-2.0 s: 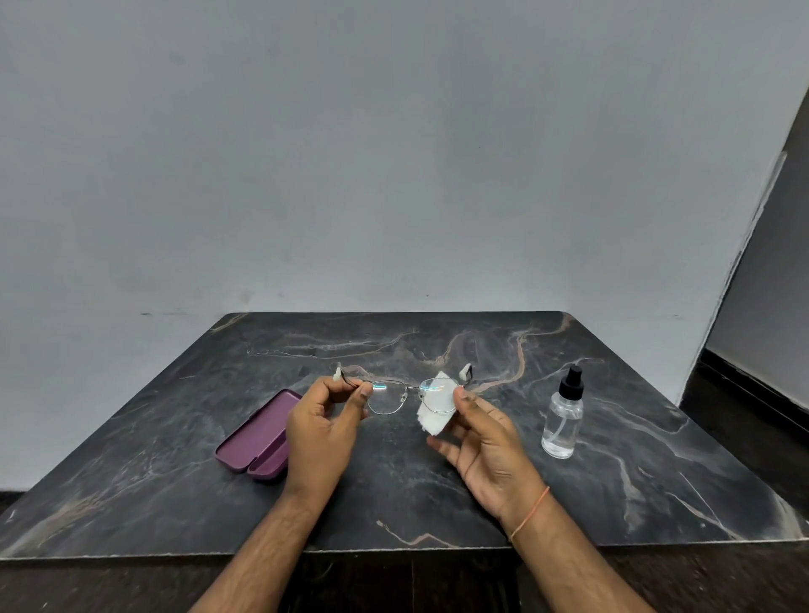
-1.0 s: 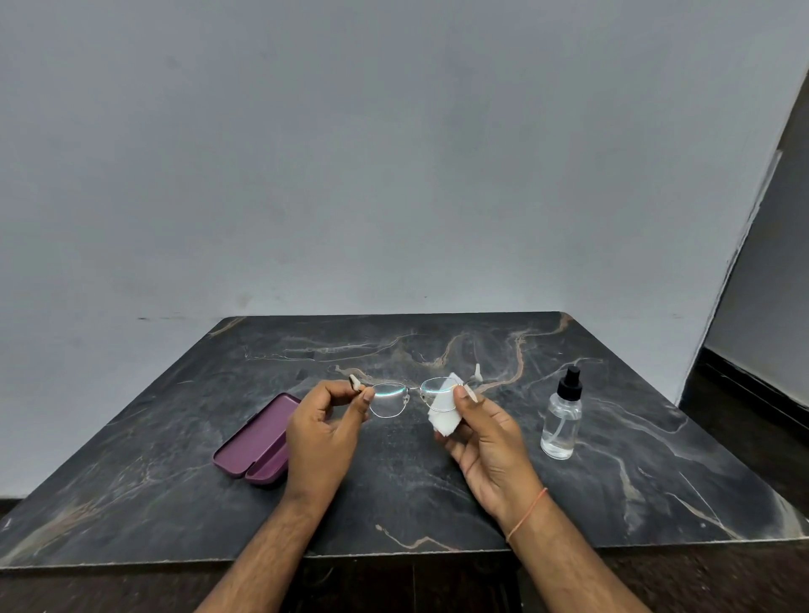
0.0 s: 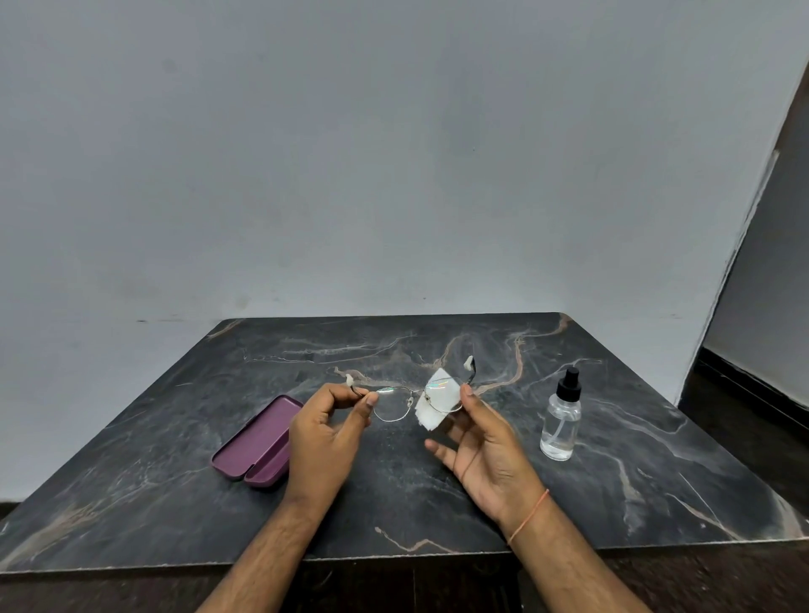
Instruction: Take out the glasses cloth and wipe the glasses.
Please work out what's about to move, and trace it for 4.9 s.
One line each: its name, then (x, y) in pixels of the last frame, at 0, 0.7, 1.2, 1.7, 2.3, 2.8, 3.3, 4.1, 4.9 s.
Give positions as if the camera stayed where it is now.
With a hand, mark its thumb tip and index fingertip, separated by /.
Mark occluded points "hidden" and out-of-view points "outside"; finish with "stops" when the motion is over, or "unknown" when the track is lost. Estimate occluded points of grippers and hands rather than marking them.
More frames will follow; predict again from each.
wire-frame eyeglasses: (417, 397) (413, 395) (412, 395) (413, 395) (404, 388) (410, 402) (431, 428) stops
white glasses cloth: (437, 399) (433, 407) (430, 414) (438, 411) (448, 408) (473, 416) (443, 426) (442, 425) (451, 433)
left hand: (369, 398)/(366, 397) (365, 392)/(361, 393) (361, 390)/(357, 392) (360, 389)/(356, 390) (356, 390)/(352, 393) (369, 398)/(366, 400) (393, 418)/(390, 416) stops
right hand: (457, 390)/(441, 389) (453, 391)/(436, 392) (451, 391)/(431, 394) (451, 394)/(435, 393) (451, 399)/(443, 395) (469, 421)/(466, 418) (446, 429)/(462, 447) (440, 419)/(443, 439) (454, 428)/(465, 451)

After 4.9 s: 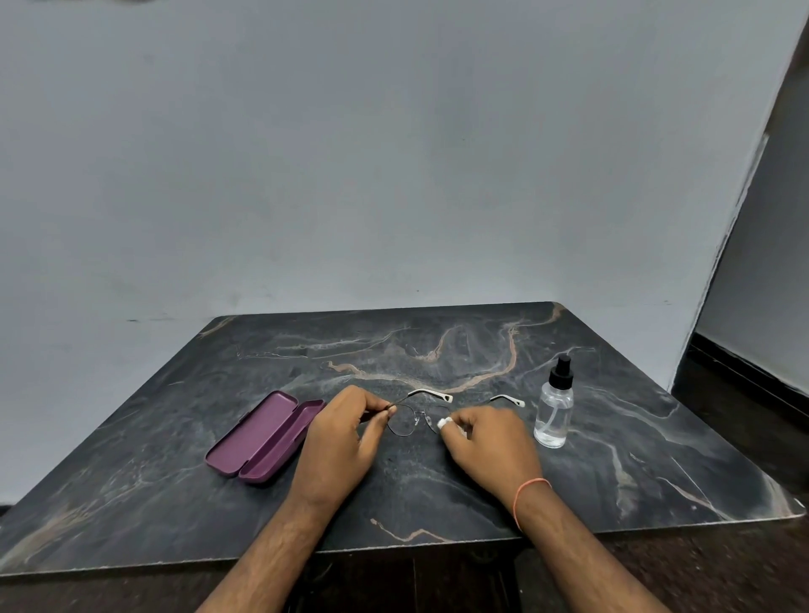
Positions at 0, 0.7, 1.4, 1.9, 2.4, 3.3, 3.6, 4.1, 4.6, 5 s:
wire-frame eyeglasses: (426, 418) (429, 419) (431, 414) (437, 403) (436, 402) (428, 403) (417, 402) (404, 378) (413, 376) (416, 380)
white glasses cloth: (445, 423) (438, 414) (415, 421) (413, 413) (407, 413) (404, 424) (416, 422) (389, 426) (397, 400) (388, 409)
left hand: (388, 413)/(383, 413) (392, 414)/(388, 414) (391, 420)/(389, 417) (395, 425)/(393, 422) (397, 427)/(394, 424) (388, 416)/(387, 415) (381, 402)/(376, 403) (362, 385)/(356, 386) (365, 385)/(359, 385) (370, 393)/(363, 390)
right hand: (448, 419)/(460, 441) (437, 409)/(425, 411) (417, 424)/(417, 430) (417, 418)/(411, 419) (415, 421)/(402, 413) (407, 425)/(394, 405) (420, 418)/(414, 422) (398, 411)/(389, 416) (408, 397)/(397, 385) (403, 398)/(385, 391)

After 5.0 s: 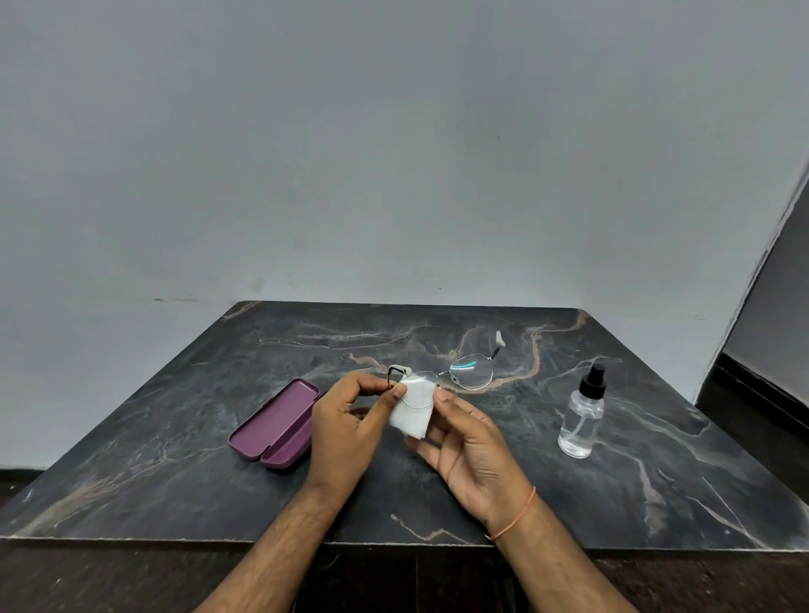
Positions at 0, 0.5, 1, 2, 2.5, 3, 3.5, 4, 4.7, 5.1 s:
wire-frame eyeglasses: (444, 378) (442, 380) (442, 382) (433, 385) (432, 387) (430, 388) (433, 386) (436, 386) (440, 390) (443, 388)
white glasses cloth: (413, 406) (412, 404) (412, 407) (464, 394) (454, 401) (451, 406) (449, 406) (449, 401) (453, 395) (472, 388)
left hand: (398, 388)/(390, 385) (398, 385)/(391, 384) (396, 381)/(387, 381) (387, 381)/(379, 380) (383, 381)/(376, 384) (383, 378)/(376, 383) (387, 384)/(379, 390) (393, 388)/(383, 393) (398, 392)/(389, 396) (398, 395)/(389, 399)
right hand: (430, 396)/(411, 387) (427, 397)/(413, 386) (427, 401)/(411, 388) (478, 393)/(466, 378) (472, 394)/(453, 385) (468, 396)/(451, 388) (468, 394)/(449, 391) (471, 394)/(451, 387) (474, 394)/(456, 383) (476, 397)/(469, 373)

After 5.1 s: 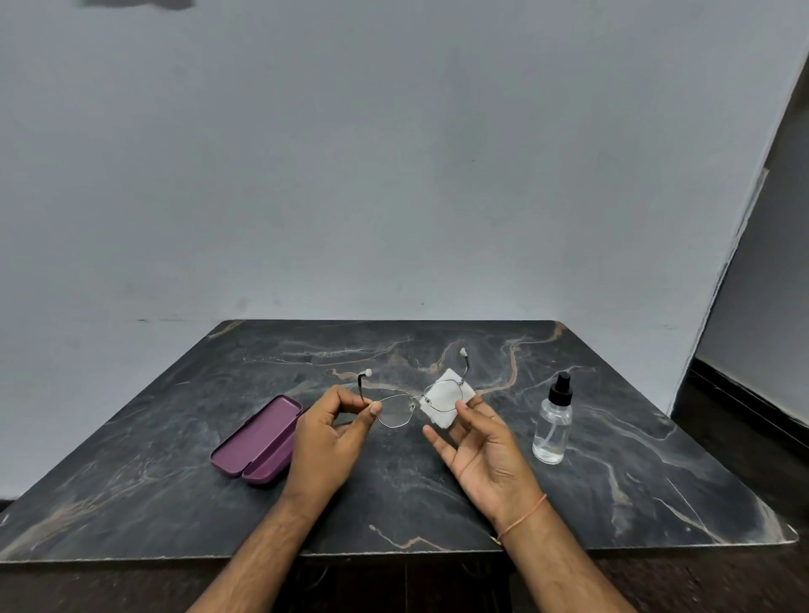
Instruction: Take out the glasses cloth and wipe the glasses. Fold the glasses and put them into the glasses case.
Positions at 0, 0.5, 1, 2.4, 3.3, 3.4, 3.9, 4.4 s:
wire-frame eyeglasses: (420, 399) (406, 390) (413, 415) (419, 440) (419, 440) (417, 440) (417, 437) (427, 449)
white glasses cloth: (446, 398) (443, 418) (480, 481) (497, 495) stops
left hand: (377, 407)/(367, 411) (366, 397)/(361, 404) (374, 403)/(367, 407) (387, 414)/(385, 406) (396, 438)/(396, 427) (397, 437)/(395, 429) (396, 441)/(392, 431) (398, 448)/(397, 440)
right hand: (451, 407)/(445, 385) (444, 410)/(432, 399) (471, 471)/(473, 454) (452, 424)/(440, 417) (443, 422)/(431, 405) (441, 422)/(429, 412) (443, 428)/(432, 423) (454, 441)/(438, 434)

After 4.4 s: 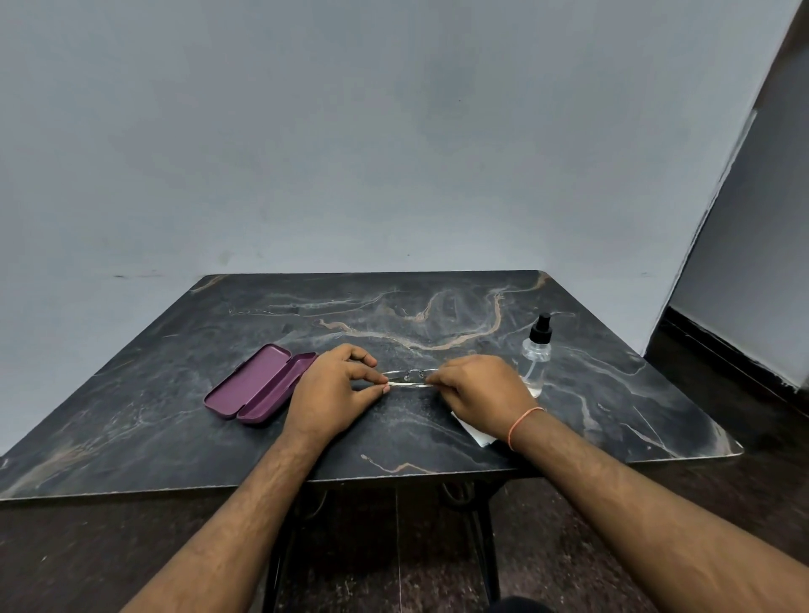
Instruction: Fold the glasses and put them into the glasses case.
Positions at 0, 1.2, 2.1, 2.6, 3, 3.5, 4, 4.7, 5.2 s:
wire-frame eyeglasses: (413, 378) (402, 403) (402, 403) (402, 403) (402, 403) (402, 403) (402, 403) (402, 403) (391, 394)
white glasses cloth: (479, 431) (483, 421) (352, 407) (310, 404) (290, 388) (275, 376) (280, 394) (301, 405) (323, 417)
purple glasses case: (258, 384) (258, 384) (258, 384) (258, 384) (258, 384) (258, 384) (258, 384) (301, 389) (322, 400)
left hand: (387, 388)/(385, 381) (408, 398)/(405, 397) (348, 397)/(356, 407) (268, 421)/(282, 426) (246, 413)/(251, 428) (238, 401)/(236, 420) (248, 415)/(236, 423) (266, 411)/(261, 408) (283, 415)/(272, 427)
right hand: (439, 379)/(424, 375) (487, 438)/(491, 420) (364, 406)/(362, 407) (332, 364)/(318, 386) (310, 362)/(311, 358) (290, 348)/(295, 344) (302, 379)/(304, 363) (330, 398)/(342, 372) (349, 408)/(366, 385)

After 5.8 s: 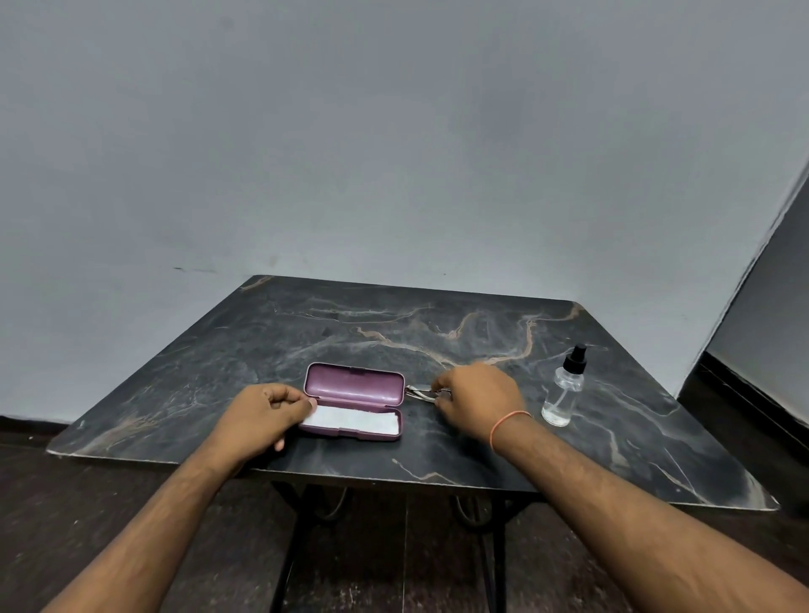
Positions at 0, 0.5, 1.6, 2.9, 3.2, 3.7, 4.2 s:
wire-frame eyeglasses: (427, 394) (434, 405) (448, 383) (459, 374) (441, 401) (419, 418) (418, 422)
white glasses cloth: (353, 421) (353, 421) (363, 419) (432, 428) stops
purple glasses case: (353, 402) (353, 402) (363, 402) (430, 410) stops
left hand: (314, 404)/(307, 415) (315, 402)/(308, 414) (320, 408)/(315, 422) (390, 409)/(389, 423) (391, 405)/(390, 410) (378, 412)/(386, 404) (385, 412)/(392, 401)
right hand: (444, 391)/(437, 385) (452, 391)/(447, 395) (450, 381)/(454, 365) (460, 366)/(464, 353) (447, 392)/(445, 379) (431, 410)/(418, 402) (435, 405)/(421, 390)

